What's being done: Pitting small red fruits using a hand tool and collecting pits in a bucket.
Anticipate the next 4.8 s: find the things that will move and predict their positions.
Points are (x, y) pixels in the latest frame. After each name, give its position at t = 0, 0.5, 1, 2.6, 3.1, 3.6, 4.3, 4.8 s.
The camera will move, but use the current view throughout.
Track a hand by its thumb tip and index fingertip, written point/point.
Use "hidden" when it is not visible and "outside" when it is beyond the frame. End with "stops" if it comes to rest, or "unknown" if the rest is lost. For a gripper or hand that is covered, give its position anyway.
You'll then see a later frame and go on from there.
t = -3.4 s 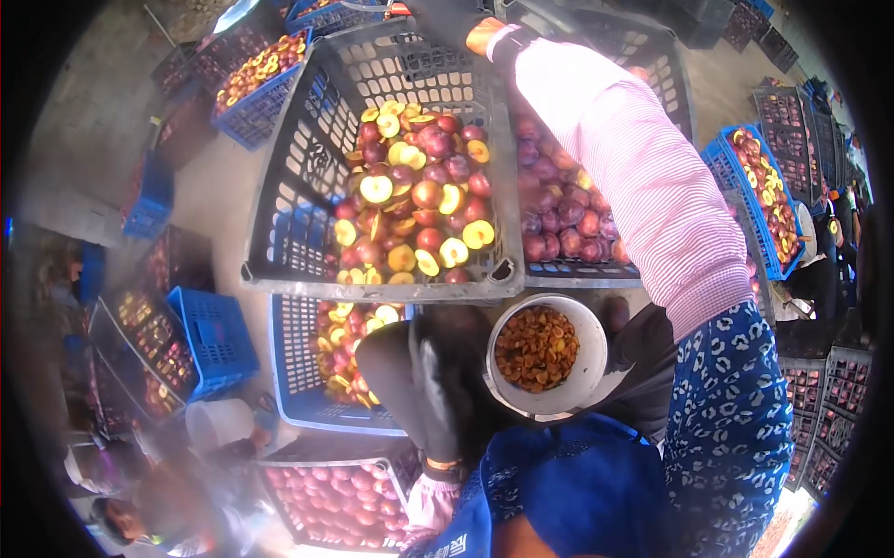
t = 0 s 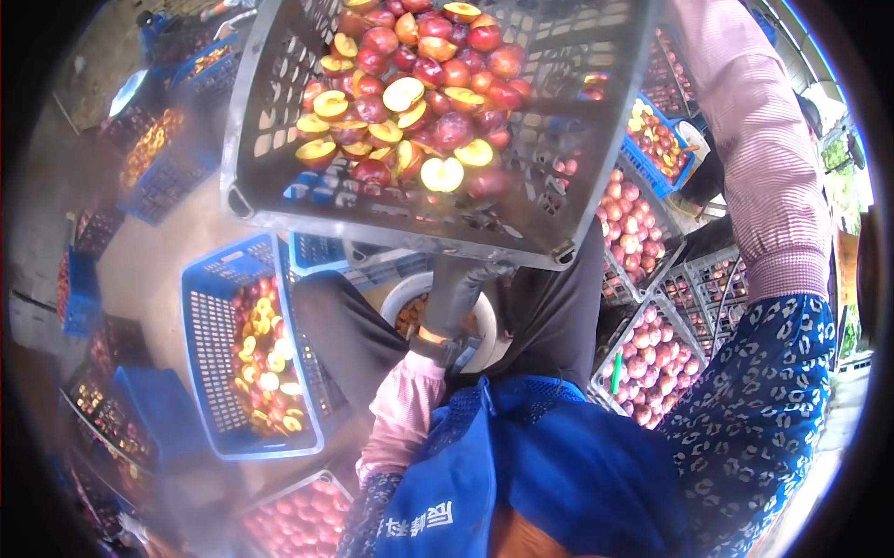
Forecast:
black crate of halved plums: (426, 105) (438, 140) (444, 110) (479, 126) (461, 169) (357, 156) (222, 253) (230, 294)
left hand: (504, 252)/(511, 239) (510, 305)/(513, 295) (332, 208)/(322, 178) (290, 136)/(304, 122) (232, 127)/(234, 126) (87, 229)/(89, 227) (171, 359)/(171, 364) (178, 378)/(177, 372)

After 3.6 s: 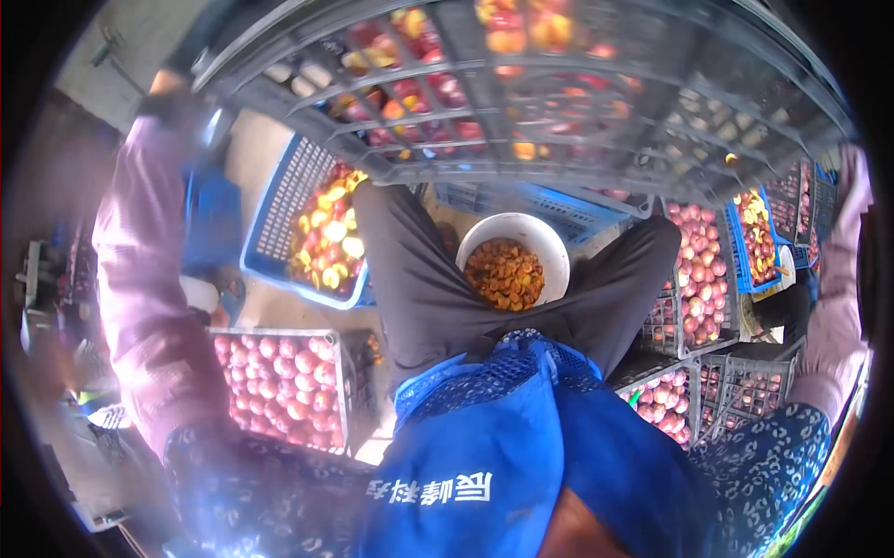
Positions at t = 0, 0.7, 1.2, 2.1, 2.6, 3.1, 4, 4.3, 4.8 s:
black crate of halved plums: (531, 84) (349, 101) (335, 139) (397, 76) (414, 92) stops
red-handled knife: hidden hidden hidden (612, 172) (617, 200) (622, 234) (575, 256) (569, 259) (567, 263)
left hand: outside (241, 172)/(236, 176) (242, 182)/(245, 178) (357, 152)/(356, 118) (516, 149)/(516, 124) (520, 153)/(522, 142) (583, 195)/(593, 232) (600, 219)/(579, 226) (575, 224)/(576, 223)

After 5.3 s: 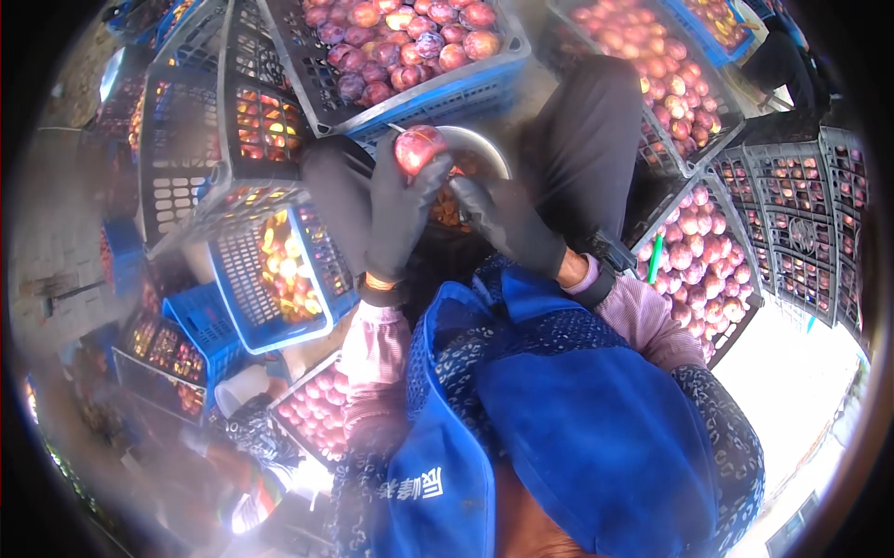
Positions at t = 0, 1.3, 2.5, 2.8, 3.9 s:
red-handled knife: (450, 167) (458, 169) (506, 151) (488, 136) (375, 203)
red plum: (420, 151) (426, 148) (419, 182) (453, 174) (297, 259)
left hand: (453, 149)/(428, 127) (421, 139)/(441, 124) (447, 191)/(420, 139) (452, 175)/(436, 120) (300, 250)/(287, 229)
right hand: (462, 186)/(466, 192) (465, 184)/(479, 180) (505, 189)/(497, 182) (465, 175)/(460, 140) (364, 181)/(360, 209)

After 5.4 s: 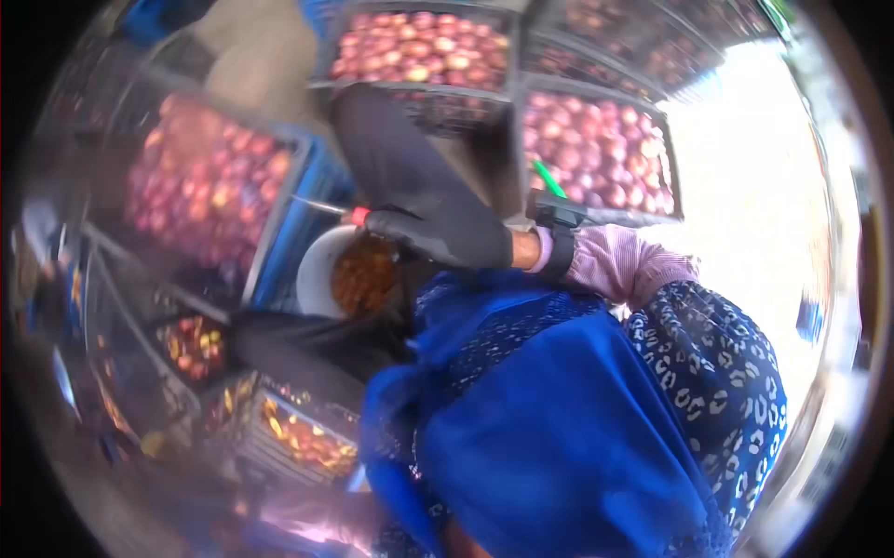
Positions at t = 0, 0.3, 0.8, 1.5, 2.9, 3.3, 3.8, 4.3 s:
black crate of halved plums: (161, 349) (161, 349) (161, 349) (156, 366) (140, 390) (156, 375) (163, 390) (144, 422)
red-handled knife: (352, 215) (585, 130) hidden hidden hidden hidden hidden hidden
green-handled pitting tool: (548, 179) (548, 179) (549, 184) (565, 153) (84, 247) (96, 219) (78, 226) (83, 188)
left hand: (158, 448)/(141, 440) (154, 361)/(143, 353) (162, 393)/(150, 386) (159, 360)/(145, 368) (232, 426)/(220, 404) (234, 395)/(203, 420) (238, 414)/(219, 423) (207, 456)/(202, 444)
right hand: (392, 226)/(382, 218) (593, 151)/(588, 158) (553, 185)/(557, 175) (559, 149)/(554, 148) (85, 249)/(76, 239) (87, 226)/(86, 214) (77, 245)/(77, 219) (46, 227)/(48, 203)

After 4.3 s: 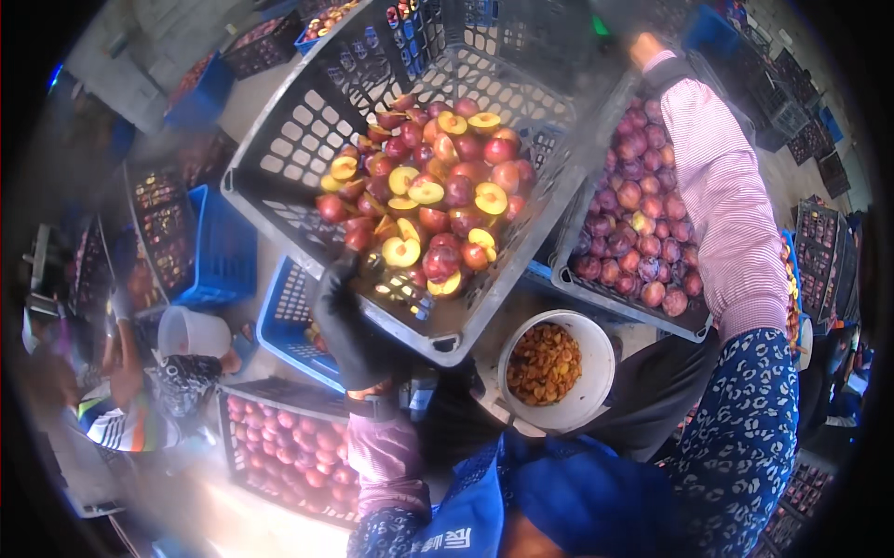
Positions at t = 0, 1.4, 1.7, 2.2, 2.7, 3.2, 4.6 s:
black crate of halved plums: (419, 167) (382, 141) (381, 153) (367, 175) (345, 186) (355, 137) (353, 153)
green-handled pitting tool: (599, 25) (575, 136) (551, 83) (558, 105) (535, 84) (556, 159) (555, 136)
left hand: (348, 255)/(361, 243) (248, 153)/(248, 145) (271, 181)/(272, 173) (255, 220)/(254, 215) (254, 256)/(252, 250) (224, 178)/(226, 173) (237, 181)/(238, 173)
right hand: outside (548, 109)/(564, 126) (532, 82)/(551, 92) (537, 84)/(549, 97) (526, 56)/(529, 77) (547, 135)/(545, 146) (523, 126)/(547, 129)

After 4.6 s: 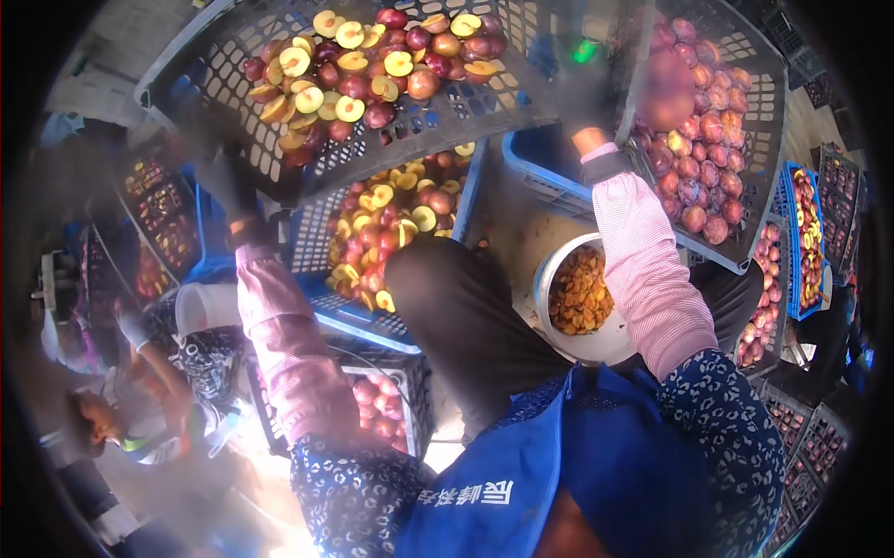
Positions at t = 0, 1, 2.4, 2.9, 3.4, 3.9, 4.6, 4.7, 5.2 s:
black crate of halved plums: (363, 77) (395, 62) (384, 80) stops
green-handled pitting tool: (584, 52) (581, 77) (586, 134) (529, 197) (525, 218) (559, 253) (618, 318) (614, 323) (618, 346)
plum half with yellow flesh: hidden hidden hidden (367, 144) (350, 158) (484, 199) (615, 304) (616, 310) (613, 328)
left hand: (233, 135)/(233, 127) (277, 115)/(268, 107) (411, 136)/(386, 123) (383, 139)/(362, 135) (346, 164)/(361, 141) (509, 213)/(505, 173) (633, 284)/(627, 264) (628, 274)/(630, 270) (638, 283)/(624, 313)
right hand: (549, 41)/(575, 44) (564, 62)/(580, 68) (569, 109)/(580, 111) (528, 170)/(522, 174) (525, 196)/(516, 203) (564, 268)/(566, 243) (617, 332)/(635, 316) (617, 339)/(632, 325) (619, 361)/(630, 347)

